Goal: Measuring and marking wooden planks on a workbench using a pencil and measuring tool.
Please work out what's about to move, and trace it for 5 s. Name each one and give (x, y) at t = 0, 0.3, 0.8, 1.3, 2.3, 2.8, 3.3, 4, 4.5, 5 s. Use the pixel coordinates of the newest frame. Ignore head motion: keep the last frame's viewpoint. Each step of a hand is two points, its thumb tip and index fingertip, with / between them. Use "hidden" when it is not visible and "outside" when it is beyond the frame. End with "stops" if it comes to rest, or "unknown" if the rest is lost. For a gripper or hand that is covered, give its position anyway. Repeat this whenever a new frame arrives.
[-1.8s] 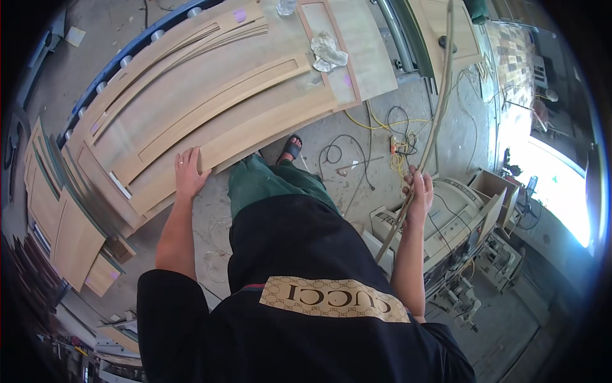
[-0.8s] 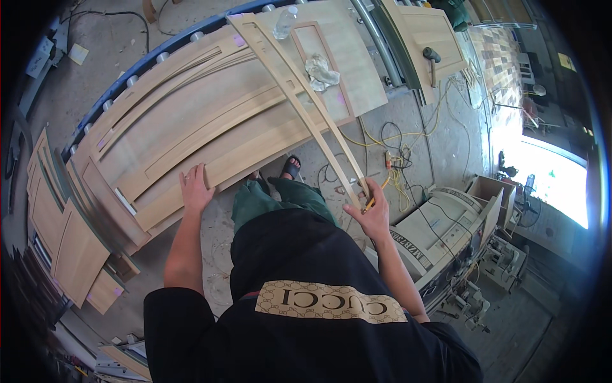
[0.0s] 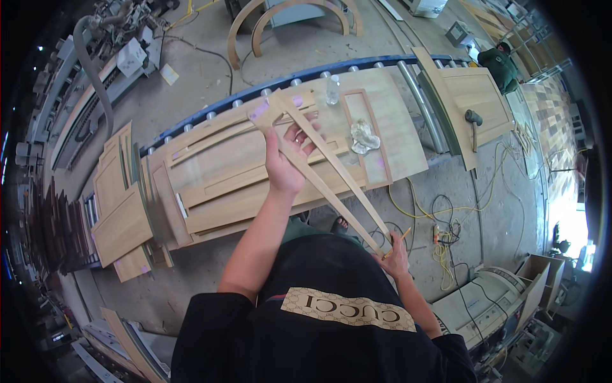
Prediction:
long slotted wooden frame: (323, 168) (376, 182) (424, 227) (422, 233) (425, 220) (421, 230) (425, 222) (451, 213) (436, 194) (436, 199)
yellow pencil: (400, 240) (420, 236) (471, 197) (470, 191) (502, 250) (494, 269) (472, 253) (483, 224) (467, 216) (488, 215)
pink sticker label: (258, 110) (342, 162) (409, 223) (413, 225) (437, 216) (444, 238) (447, 223) (475, 216) (463, 202) (472, 212)
left hand: (266, 128)/(296, 112) (347, 190)/(376, 146) (406, 243)/(401, 183) (414, 250)/(410, 184) (439, 243)/(412, 195) (433, 250)/(413, 207) (436, 238)/(420, 201) (455, 233)/(449, 193) (443, 222)/(435, 181) (439, 227)/(429, 183)
right hand: (372, 256)/(391, 231) (409, 229)/(418, 219) (448, 217)/(451, 201) (442, 218)/(454, 212) (466, 262)/(477, 240) (455, 276)/(473, 273) (464, 262)/(462, 248) (480, 255)/(484, 240) (468, 235)/(471, 212) (478, 229)/(490, 222)

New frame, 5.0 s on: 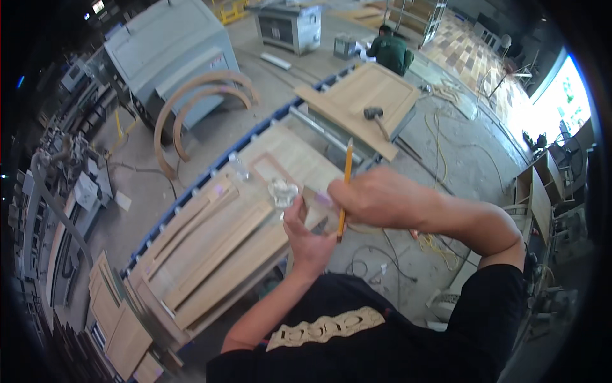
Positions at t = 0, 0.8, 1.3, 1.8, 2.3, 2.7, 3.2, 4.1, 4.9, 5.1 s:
long slotted wooden frame: (316, 208) (330, 227) (325, 233) (318, 228) (310, 229) (308, 233) (309, 240) (310, 238) (337, 266) (340, 256)
yellow pencil: (345, 190) (376, 184) (381, 204) (363, 216) (376, 234) (369, 228) (379, 232) (364, 230) (365, 227) (367, 222)
pink sticker label: (324, 199) (339, 185) (349, 206) (344, 229) hidden hidden hidden hidden hidden hidden
left hand: (341, 227)/(296, 200) (347, 238)/(310, 207) (347, 244)/(306, 212) (344, 244)/(301, 207) (339, 245)/(294, 207) (337, 247)/(292, 211) (337, 255)/(294, 218) (323, 262)/(306, 216) (341, 286)/(347, 248) (345, 283)/(352, 243)
right hand: (346, 207)/(352, 194) (347, 201)/(357, 192) (360, 215)/(358, 206) (343, 219)/(346, 228) (359, 244)/(361, 247) (345, 242)/(344, 231) (356, 238)/(357, 239) (343, 249)/(345, 242) (360, 256)/(352, 242) (362, 257)/(356, 248)

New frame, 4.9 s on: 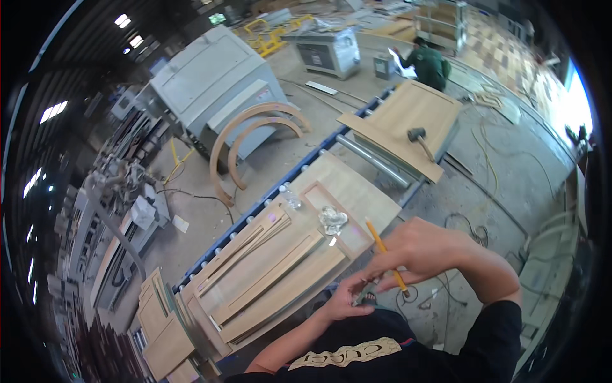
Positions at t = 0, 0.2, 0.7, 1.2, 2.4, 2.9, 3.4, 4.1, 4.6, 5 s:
long slotted wooden frame: (363, 292) (367, 283) (385, 291) hidden (295, 270) (310, 230) (338, 252) (294, 307) (285, 302) (289, 299)
yellow pencil: (386, 257) (389, 252) (400, 253) (370, 251) (427, 284) (345, 243) (387, 220) (360, 256) (347, 272) (353, 267)
left hand: (370, 310)/(379, 275) (374, 308)/(385, 270) (388, 309)/(403, 269) (399, 287)/(400, 249) (271, 266)/(287, 248) (279, 198)/(294, 187) (317, 290)/(294, 265) (271, 324)/(261, 308) stops
right hand: (380, 284)/(374, 271) (383, 285)/(378, 276) (402, 282)/(401, 274) (386, 265)/(393, 258) (418, 282)/(423, 282) (331, 248)/(328, 240) (371, 214)/(367, 214) (357, 263)/(361, 264) (337, 272)/(341, 275) (342, 268)/(348, 270)

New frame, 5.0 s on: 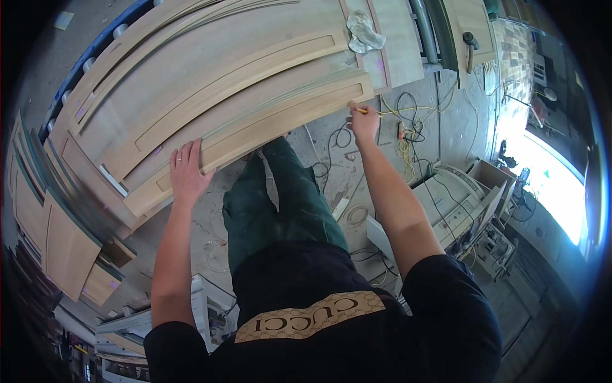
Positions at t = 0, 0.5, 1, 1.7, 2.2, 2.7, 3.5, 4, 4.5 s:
long slotted wooden frame: (253, 127) (257, 127) (259, 124) (262, 126) (276, 122) (318, 99) (330, 91) (334, 93) (337, 92)
yellow pencil: (363, 111) (382, 97) (381, 98) (378, 97) (374, 98) (369, 103) (371, 104) (371, 107) (372, 113)
left hand: (211, 170)/(198, 138) (210, 172)/(197, 140) (210, 172)/(196, 140) (211, 169)/(196, 137) (317, 119)/(315, 84) (318, 118)/(320, 84) (342, 111)/(344, 77) stops
right hand: (347, 104)/(350, 108) (366, 89)/(369, 86) (366, 88)/(368, 87) (364, 86)/(366, 85) (362, 89)/(363, 87) (355, 96)/(359, 90) (356, 97)/(361, 91) (356, 100)/(361, 93) (356, 106)/(362, 98)

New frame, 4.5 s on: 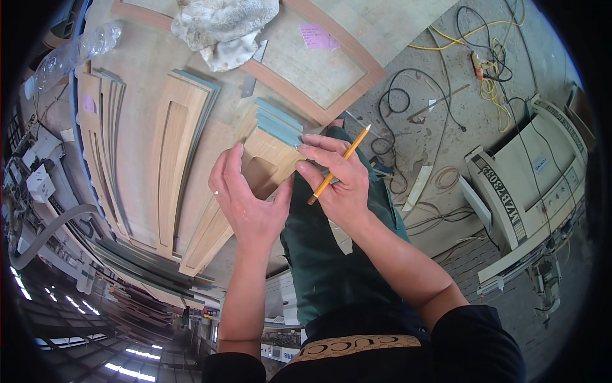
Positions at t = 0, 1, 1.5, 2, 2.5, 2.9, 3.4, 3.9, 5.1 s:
long slotted wooden frame: (222, 213) (219, 218) (243, 198) (280, 168) (227, 220) (228, 222) (224, 226) (282, 169) (225, 217)
yellow pencil: (339, 164) (339, 152) (381, 108) hidden hidden hidden hidden hidden hidden
left hand: (283, 176)/(239, 142) (289, 174)/(244, 139) (283, 167)/(233, 149) (206, 273)/(181, 268) (199, 271)/(180, 264) (199, 271)/(181, 264) (199, 271)/(180, 263) (188, 269)/(175, 263) (180, 251)/(187, 249)
right hand: (299, 169)/(302, 150) (306, 155)/(309, 132) (352, 102)/(356, 81) (380, 78)/(392, 53) (405, 70)/(408, 45) (405, 69)/(408, 46) (389, 79)/(393, 56) (383, 81)/(387, 56) (354, 85)/(372, 56)

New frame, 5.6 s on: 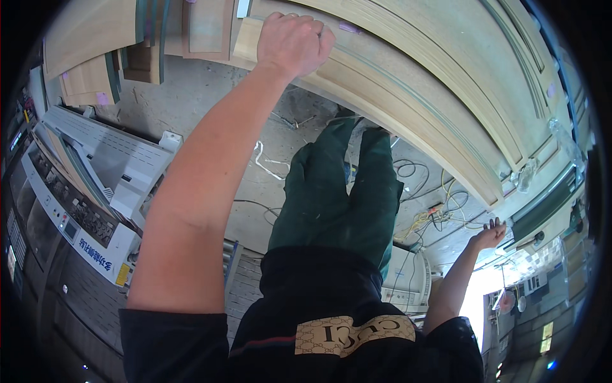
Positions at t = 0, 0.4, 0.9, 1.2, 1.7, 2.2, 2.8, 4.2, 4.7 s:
yellow pencil: hidden (416, 149) (345, 96) (343, 93) (341, 92) (340, 97) (347, 86) (397, 110) (333, 107)
right hand: (505, 222)/(504, 219) (419, 143)/(410, 124) (333, 82)/(341, 84) (330, 80)/(338, 81) (328, 79)/(337, 80) (327, 82)/(334, 82) (331, 77)/(336, 79) (381, 105)/(386, 103) (319, 106)/(321, 104)

